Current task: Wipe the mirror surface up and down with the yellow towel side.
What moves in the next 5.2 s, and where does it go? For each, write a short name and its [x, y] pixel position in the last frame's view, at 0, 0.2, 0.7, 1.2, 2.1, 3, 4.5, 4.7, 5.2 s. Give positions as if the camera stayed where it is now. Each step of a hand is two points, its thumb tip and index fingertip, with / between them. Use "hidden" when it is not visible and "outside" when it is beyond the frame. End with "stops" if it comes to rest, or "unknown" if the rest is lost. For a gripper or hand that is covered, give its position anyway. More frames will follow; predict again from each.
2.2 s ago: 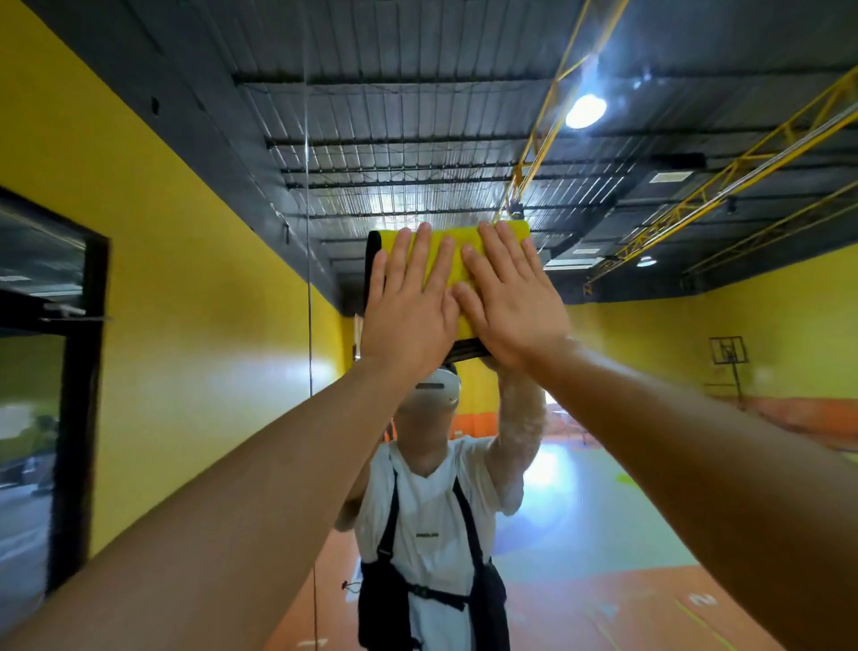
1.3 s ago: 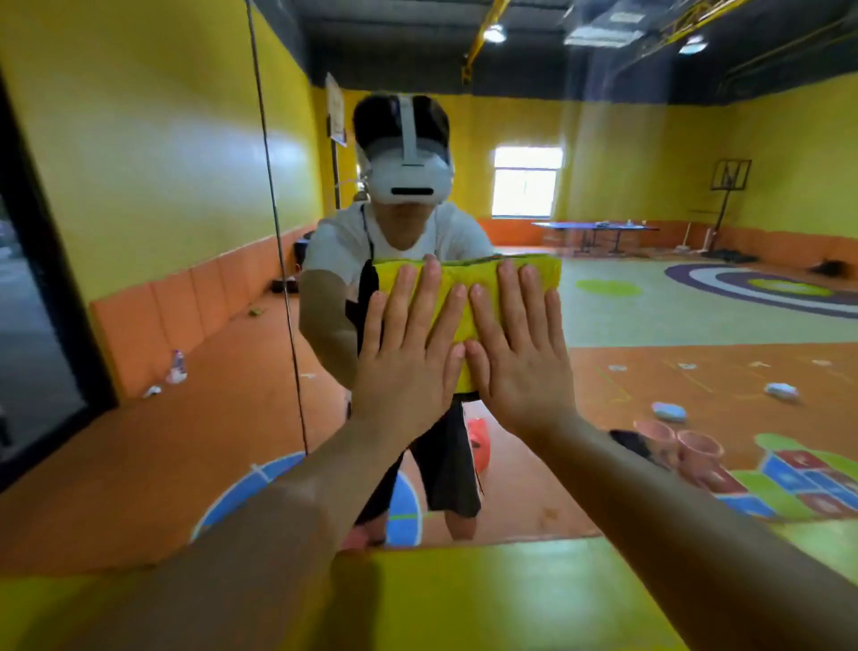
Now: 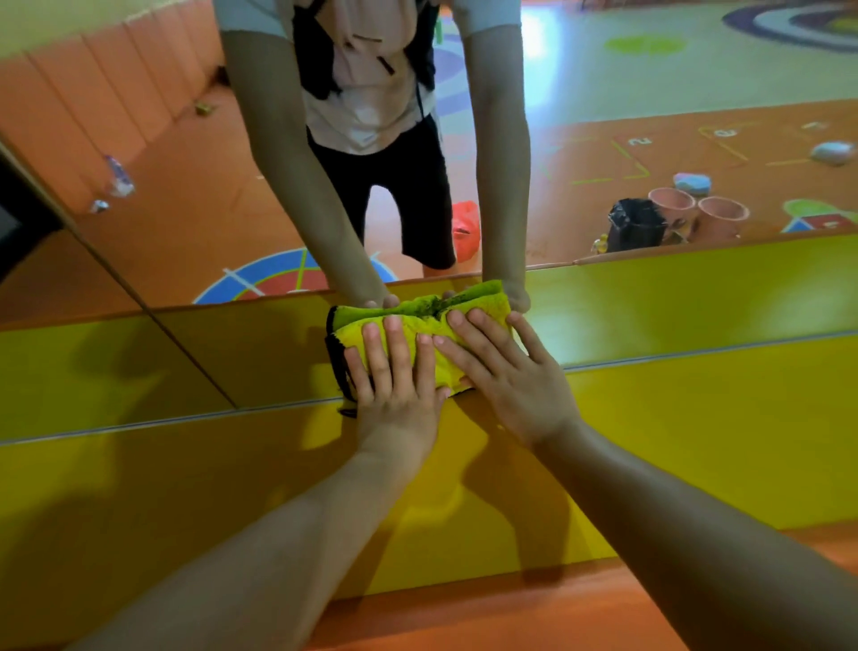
yellow towel with black backing: [420, 356] [438, 328] outside hidden hidden hidden [579, 292] [566, 339] [633, 330]
left hand: [448, 382]/[414, 328] [460, 354]/[426, 292] unknown
right hand: [462, 365]/[444, 327] [478, 341]/[461, 295] unknown

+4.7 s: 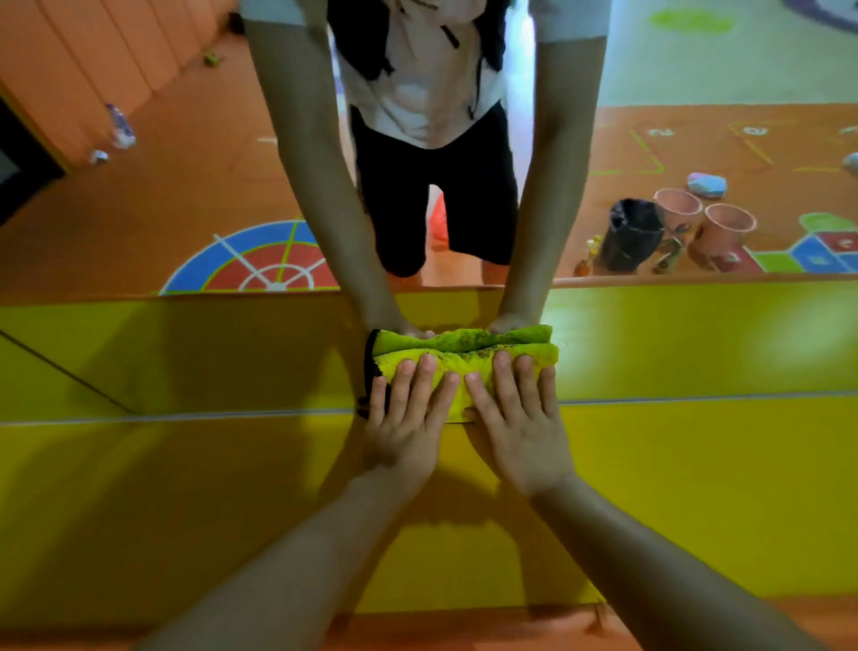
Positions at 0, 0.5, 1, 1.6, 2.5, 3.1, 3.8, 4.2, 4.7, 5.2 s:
yellow towel with black backing: [461, 383] [530, 381] [580, 338] [550, 361] hidden hidden hidden hidden hidden hidden
left hand: [452, 393]/[457, 360] [529, 419]/[529, 364] [564, 361]/[586, 295] [521, 391]/[554, 345] unknown
right hand: [473, 408]/[471, 364] [543, 411]/[557, 363] [633, 354]/[643, 284] [563, 412]/[567, 363] unknown

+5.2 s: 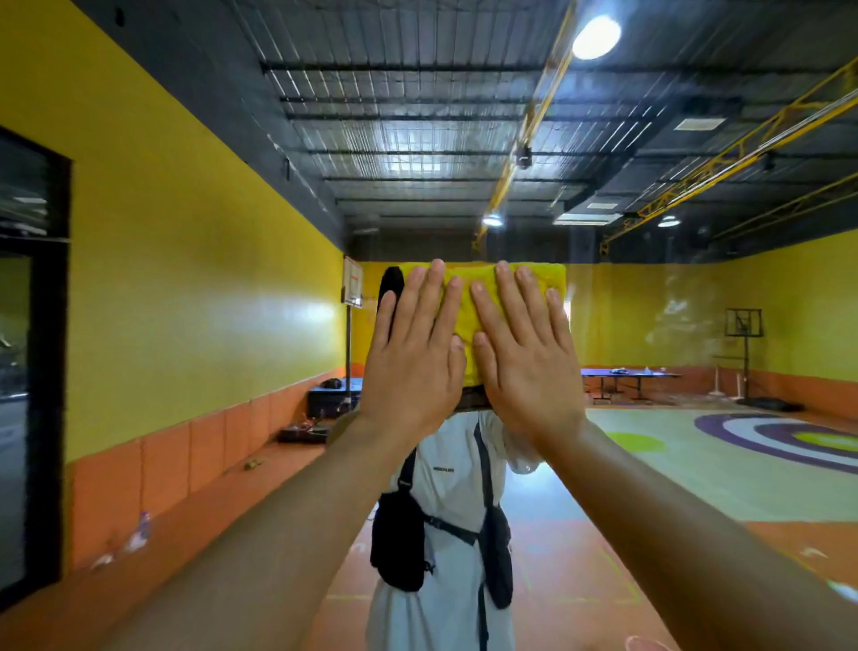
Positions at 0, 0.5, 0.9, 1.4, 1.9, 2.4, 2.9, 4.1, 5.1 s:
yellow towel with black backing: [471, 333] [467, 525] outside outside outside outside outside [664, 112] [675, 360]
left hand: [451, 342]/[446, 283] [454, 535]/[447, 476] outside outside outside outside outside [652, 133]/[640, 60] [633, 394]/[654, 323]
right hand: [485, 337]/[488, 287] [479, 533]/[478, 478] outside outside outside outside outside [696, 134]/[693, 64] [694, 386]/[691, 334]

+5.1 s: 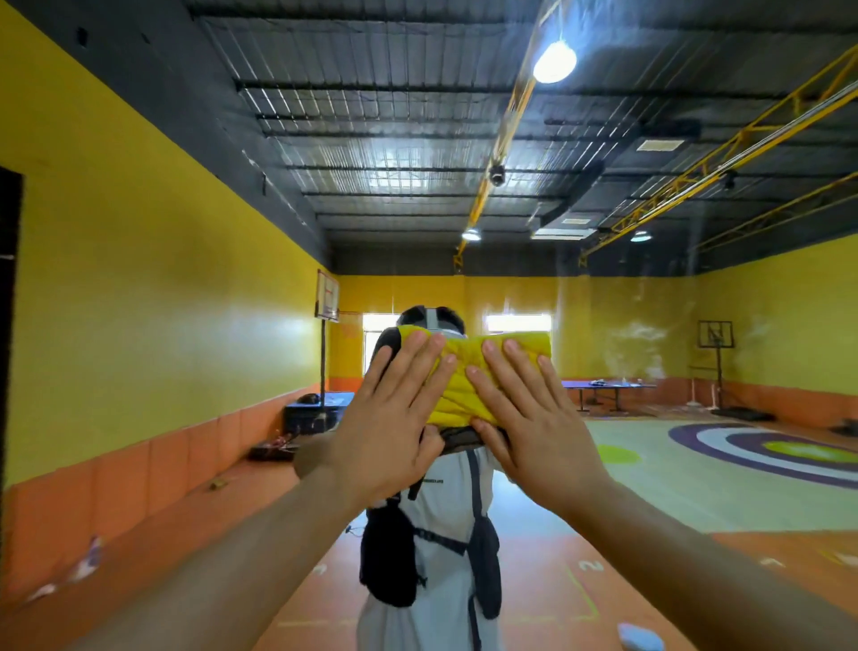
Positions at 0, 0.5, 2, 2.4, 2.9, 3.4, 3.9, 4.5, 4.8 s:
yellow towel with black backing: [464, 388] [460, 567] outside outside outside [564, 364] [576, 145] [637, 186] [638, 266]
left hand: [426, 422]/[445, 353] [456, 615]/[444, 534] outside outside outside/[554, 649] [542, 394]/[542, 334] [554, 176]/[564, 109] [625, 209]/[623, 150] [628, 293]/[622, 232]
right hand: [480, 414]/[479, 363] [472, 610]/[478, 544] outside outside outside [613, 404]/[577, 346] [608, 143]/[585, 110] [661, 209]/[648, 159] [656, 288]/[650, 239]

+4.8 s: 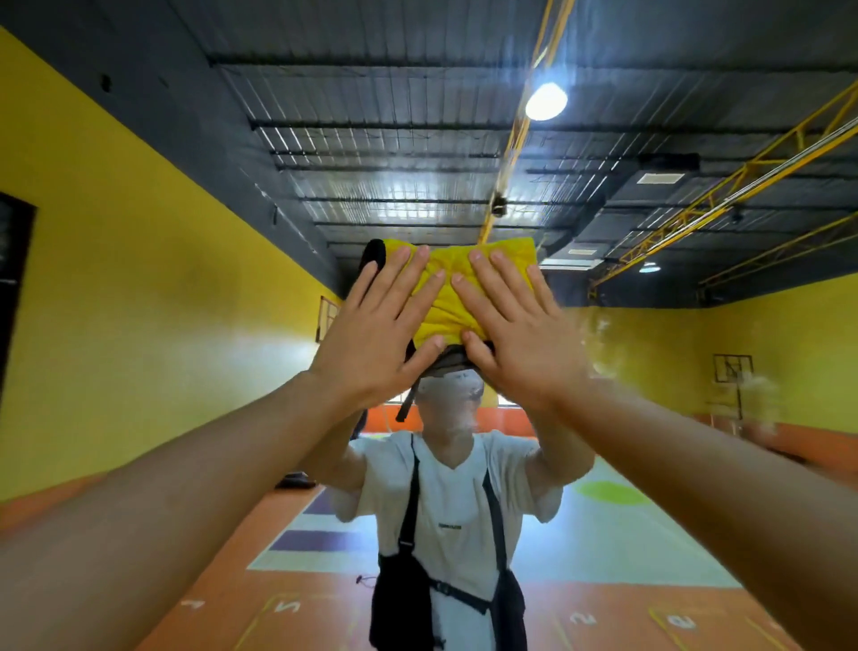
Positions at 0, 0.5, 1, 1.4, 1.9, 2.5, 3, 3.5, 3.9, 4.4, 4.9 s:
yellow towel with black backing: [450, 303] [438, 482] outside outside outside outside outside [567, 347] [584, 227] [585, 233] [634, 250]
left hand: [437, 331]/[432, 268] [433, 542]/[424, 456] outside outside outside outside outside/[535, 650] [554, 339]/[543, 281] [561, 203]/[559, 166] [578, 208]/[567, 161] [625, 242]/[616, 197]
right hand: [469, 327]/[464, 275] [450, 528]/[453, 463] outside outside outside outside outside [594, 346]/[591, 301] [610, 188]/[592, 191] [590, 206]/[593, 163] [649, 232]/[643, 189]

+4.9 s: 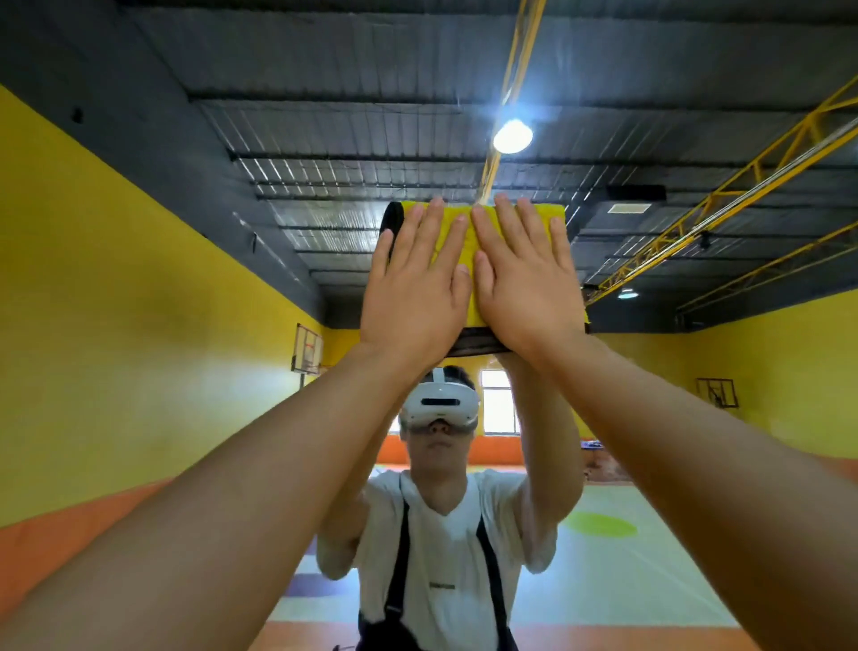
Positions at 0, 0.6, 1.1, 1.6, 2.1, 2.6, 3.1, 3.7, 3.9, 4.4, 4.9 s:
yellow towel with black backing: [475, 276] [468, 462] outside outside outside outside outside [594, 456] [589, 321] [626, 250] [710, 280]
left hand: [456, 268]/[454, 221] [444, 469]/[438, 409] outside outside outside outside outside [596, 446]/[575, 386] [591, 305]/[577, 256] [638, 230]/[617, 185] [720, 265]/[697, 217]
right hand: [484, 258]/[484, 213] [478, 459]/[478, 402] outside outside outside outside outside [614, 438]/[603, 383] [613, 302]/[605, 258] [658, 229]/[644, 190] [740, 264]/[723, 220]

